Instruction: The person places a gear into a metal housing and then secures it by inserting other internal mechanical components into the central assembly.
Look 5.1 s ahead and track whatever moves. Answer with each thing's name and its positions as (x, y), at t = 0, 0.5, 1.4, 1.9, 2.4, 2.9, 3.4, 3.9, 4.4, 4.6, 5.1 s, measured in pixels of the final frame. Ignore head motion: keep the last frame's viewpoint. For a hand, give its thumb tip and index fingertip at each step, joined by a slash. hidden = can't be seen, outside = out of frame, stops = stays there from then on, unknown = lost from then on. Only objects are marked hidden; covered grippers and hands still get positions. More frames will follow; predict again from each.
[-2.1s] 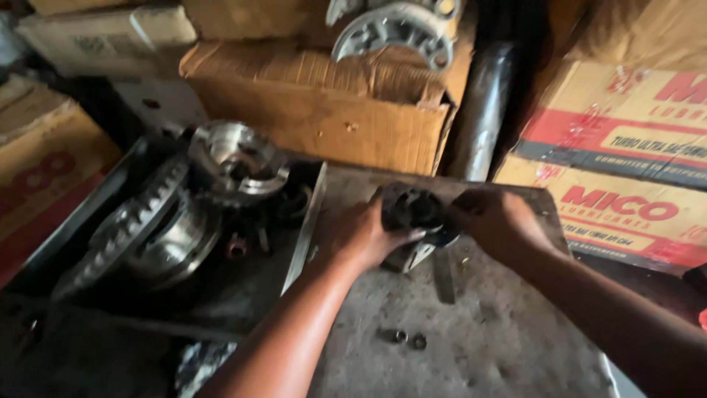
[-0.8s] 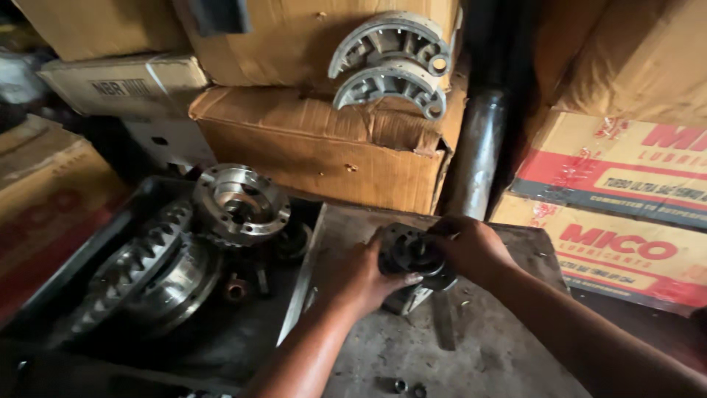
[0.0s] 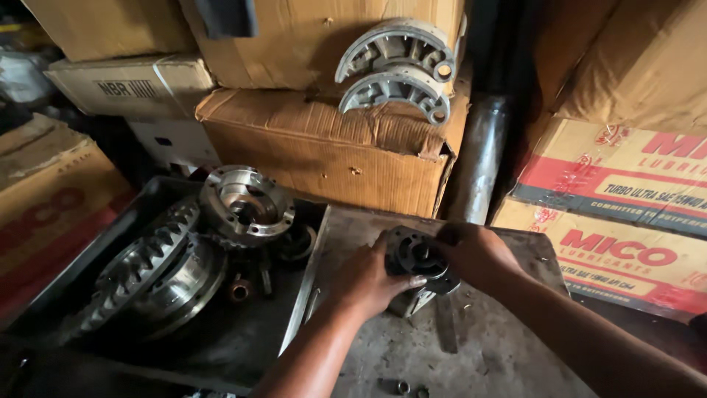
dark abrasive cloth: (444, 238) (441, 248) (442, 236) (449, 246) (447, 241) (441, 236) (455, 252) (445, 239) (452, 239) (472, 256) (472, 265)
left hand: (421, 284)/(390, 226) (422, 284)/(390, 226) (425, 284)/(396, 229) (421, 284)/(392, 227) (423, 284)/(391, 229) (426, 284)/(393, 231) (423, 282)/(396, 230) (428, 284)/(401, 231) (425, 282)/(395, 238) (425, 288)/(404, 252) (418, 300)/(385, 240)
right hand: (430, 245)/(441, 250) (435, 253)/(443, 255) (431, 241)/(437, 239) (441, 252)/(448, 251) (437, 245)/(445, 243) (434, 242)/(440, 235) (445, 253)/(452, 254) (442, 247)/(443, 242) (439, 248)/(449, 246) (461, 266)/(465, 268) (462, 277)/(468, 282)

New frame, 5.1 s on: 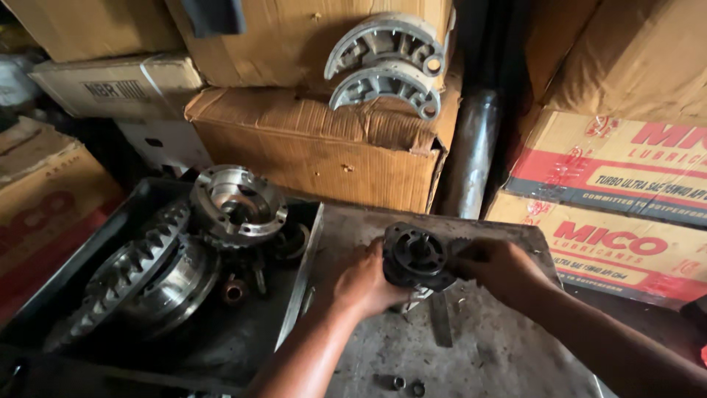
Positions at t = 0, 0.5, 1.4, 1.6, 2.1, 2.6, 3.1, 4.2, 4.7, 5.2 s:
dark abrasive cloth: (464, 254) (461, 268) (458, 260) (456, 254) (516, 245) (453, 241) (475, 227) (446, 265) (458, 237) (485, 271)
left hand: (412, 290)/(378, 233) (411, 294)/(378, 236) (411, 289)/(381, 234) (412, 283)/(380, 231) (393, 282)/(383, 255) (396, 233)/(398, 233) (351, 195)/(377, 213) (425, 294)/(372, 219) (425, 298)/(372, 222) (418, 290)/(380, 220)
right hand: (454, 267)/(460, 271) (456, 272)/(466, 284) (455, 253)/(457, 263) (447, 251)/(452, 264) (496, 248)/(499, 255) (440, 248)/(433, 256) (484, 226)/(477, 221) (450, 285)/(449, 278) (460, 234)/(453, 230) (479, 265)/(481, 264)

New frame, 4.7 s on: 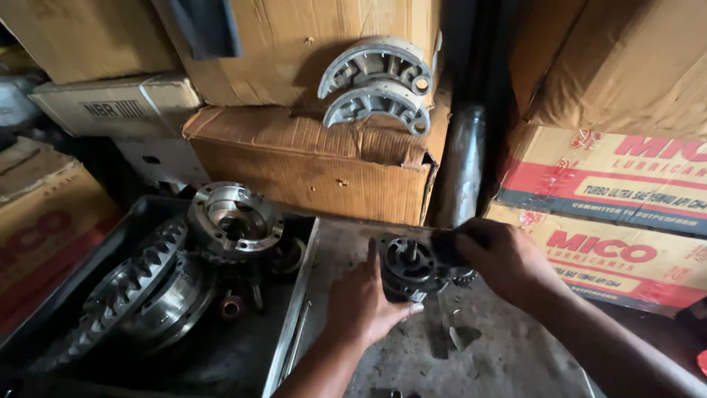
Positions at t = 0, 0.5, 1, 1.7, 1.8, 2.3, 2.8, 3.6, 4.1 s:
dark metal pump housing with shaft: (410, 273) (405, 270) (408, 264) (412, 269) (415, 266) (418, 279) (413, 285) (411, 291) (407, 290)
dark abrasive cloth: (451, 248) (479, 281) (440, 278) (465, 262) (455, 265) (458, 258) (429, 255) (418, 268) (414, 283)
left hand: (420, 308)/(367, 234) (413, 301)/(375, 232) (421, 291)/(372, 231) (418, 305)/(375, 225) (419, 304)/(390, 221) (441, 315)/(389, 239) (426, 319)/(381, 246) (426, 326)/(383, 241) (421, 319)/(387, 245)
right hand: (453, 245)/(446, 241) (472, 274)/(475, 273) (437, 275)/(441, 269) (468, 249)/(468, 251) (455, 265)/(455, 263) (452, 268)/(460, 262) (420, 262)/(413, 249) (421, 263)/(417, 252) (422, 294)/(412, 284)

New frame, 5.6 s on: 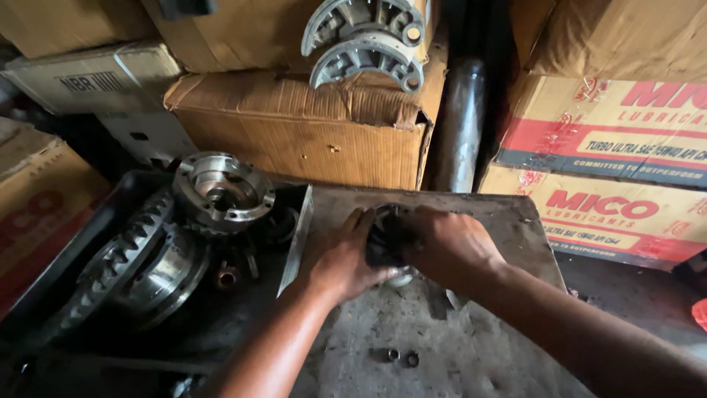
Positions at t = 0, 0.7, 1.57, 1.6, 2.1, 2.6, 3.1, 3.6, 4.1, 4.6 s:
dark abrasive cloth: (401, 235) (386, 247) (425, 230) (424, 224) (391, 263) (417, 236) (450, 226) (411, 207) (316, 195) (363, 221)
left hand: (390, 267)/(376, 207) (382, 270)/(357, 205) (379, 274)/(360, 206) (380, 276)/(360, 205) (364, 260)/(358, 202) (398, 268)/(360, 202) (393, 269)/(363, 205) (406, 225)/(407, 167) (336, 182)/(326, 188) (362, 228)/(357, 219)
right hand: (403, 250)/(401, 234) (399, 262)/(387, 252) (429, 249)/(413, 233) (429, 244)/(409, 223) (424, 276)/(418, 270) (419, 253)/(420, 230) (453, 235)/(459, 218) (436, 201)/(415, 197) (457, 202)/(450, 204) (420, 242)/(424, 227)

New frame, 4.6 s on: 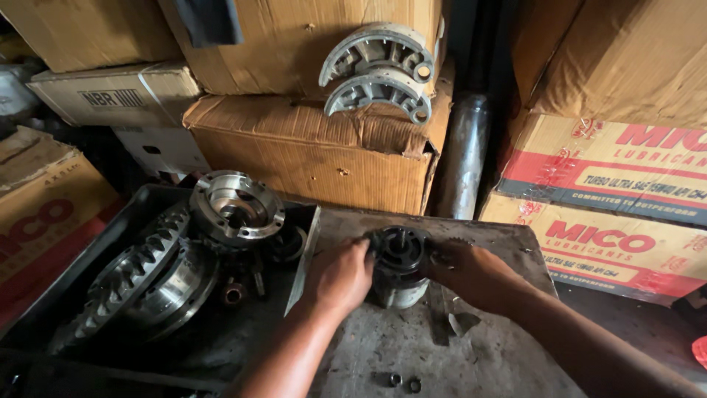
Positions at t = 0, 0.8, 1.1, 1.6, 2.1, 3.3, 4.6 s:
dark abrasive cloth: (372, 245) (351, 232) (386, 265) (335, 224) (421, 229) (465, 236) (432, 242)
left hand: (371, 252)/(366, 243) (356, 242)/(349, 217) (370, 272)/(381, 257) (353, 218)/(337, 221) (398, 234)/(380, 239) (316, 192)/(319, 204) (397, 290)/(368, 240)
right hand: (426, 267)/(430, 254) (424, 272)/(424, 249) (420, 280)/(419, 247) (429, 260)/(438, 246) (422, 243)/(417, 217) (453, 239)/(463, 233) (429, 247)/(427, 242)

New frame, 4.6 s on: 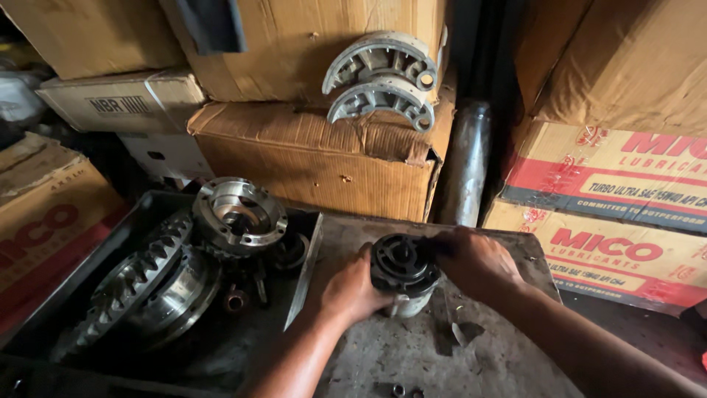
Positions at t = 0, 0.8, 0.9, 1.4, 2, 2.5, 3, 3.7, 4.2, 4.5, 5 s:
dark metal pump housing with shaft: (405, 273) (409, 283) (409, 283) (409, 283) (419, 282) (408, 283) (406, 284) (405, 279) (407, 283) stops
dark abrasive cloth: (435, 247) (453, 228) (437, 227) (383, 240) (412, 256) (407, 221) (408, 248) (480, 212) (409, 251) (407, 257) (402, 257)
left hand: (401, 294)/(371, 244) (415, 250)/(396, 208) (437, 248)/(427, 198) (373, 247)/(371, 231) (397, 273)/(402, 270) (392, 209)/(388, 205) (396, 252)/(393, 241) (389, 253)/(386, 238) (390, 263)/(383, 254) (392, 263)/(390, 249) (391, 263)/(388, 240)
right hand: (433, 252)/(431, 246) (457, 216)/(452, 215) (451, 208)/(432, 216) (451, 225)/(439, 221) (428, 265)/(415, 253) (422, 245)/(414, 211) (410, 259)/(410, 235) (472, 223)/(477, 200) (407, 258)/(417, 247) (422, 272)/(417, 265) (409, 262)/(413, 247)

